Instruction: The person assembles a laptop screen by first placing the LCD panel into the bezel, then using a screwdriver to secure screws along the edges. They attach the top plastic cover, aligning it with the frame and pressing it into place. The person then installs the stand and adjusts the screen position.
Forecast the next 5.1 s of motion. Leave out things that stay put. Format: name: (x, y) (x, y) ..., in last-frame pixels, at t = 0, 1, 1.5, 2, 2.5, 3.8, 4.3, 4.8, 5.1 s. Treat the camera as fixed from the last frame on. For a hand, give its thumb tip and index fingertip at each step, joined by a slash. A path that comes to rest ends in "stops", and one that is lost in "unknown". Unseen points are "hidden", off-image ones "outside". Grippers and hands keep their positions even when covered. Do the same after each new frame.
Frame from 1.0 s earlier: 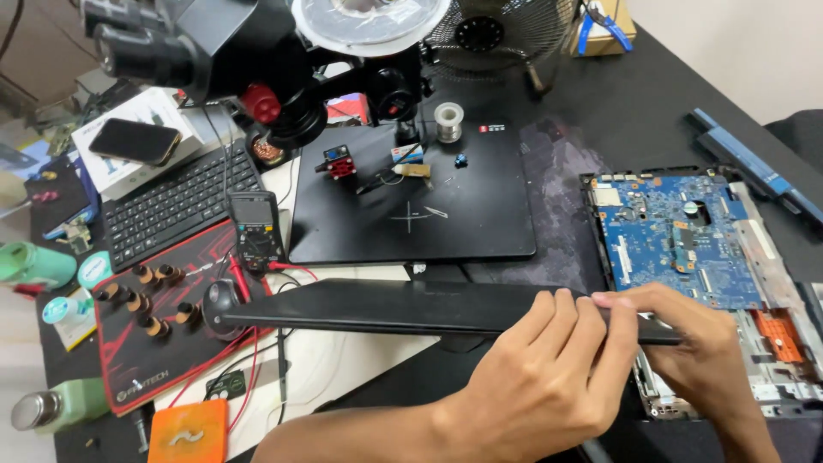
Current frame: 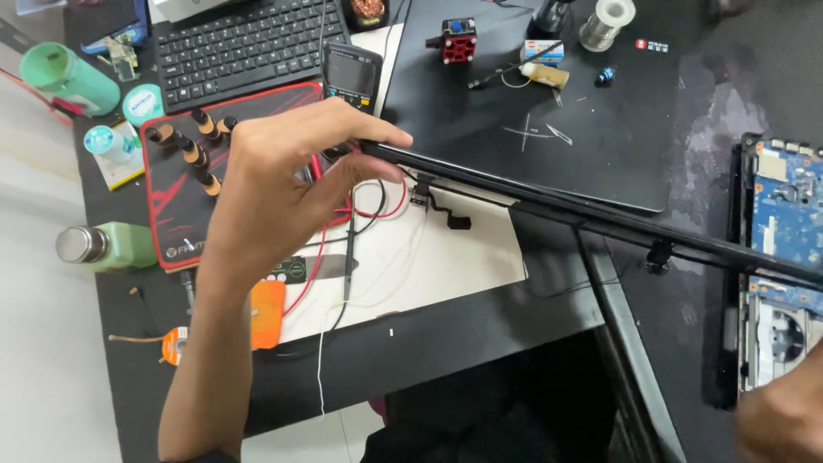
black Acer laptop screen assembly: (604, 225) (628, 199) (623, 165) (605, 167) (595, 163) (614, 176) (615, 196) (662, 224) (668, 225)
black computer mouse: hidden hidden (314, 200) (316, 190) (318, 181) (320, 186) hidden hidden hidden
left hand: (386, 163)/(400, 137) (390, 138)/(405, 108) (420, 102)/(422, 65) (422, 86)/(440, 51) (380, 34)/(425, 61) (415, 112)/(424, 88) (385, 135)/(397, 112) (386, 172)/(396, 149) (404, 189)/(415, 154)

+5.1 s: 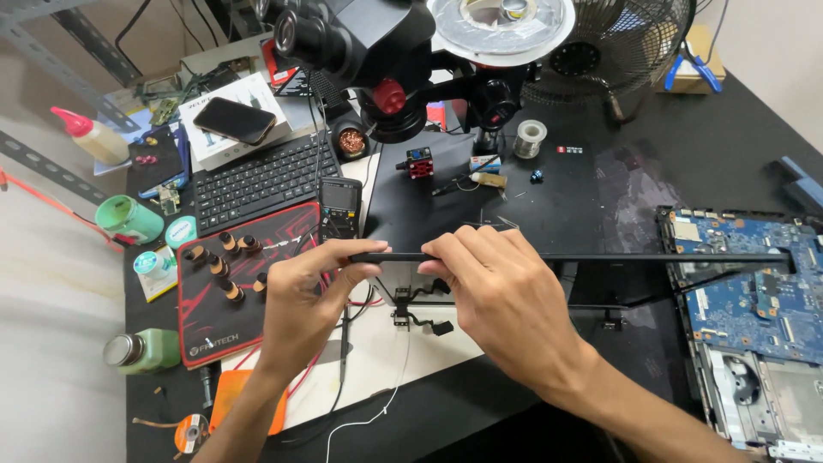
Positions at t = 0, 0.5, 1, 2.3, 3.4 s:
black Acer laptop screen assembly: (566, 273) (575, 285) (562, 285) (510, 278) (520, 293)
left hand: (376, 273)/(381, 246) (383, 283)/(392, 251) (380, 306)/(386, 295) (389, 316)/(387, 315) (373, 354)/(381, 333)
right hand: (433, 266)/(437, 253) (498, 285)/(497, 265) (548, 295)/(548, 252) (656, 325)/(668, 318) (728, 435)/(696, 385)

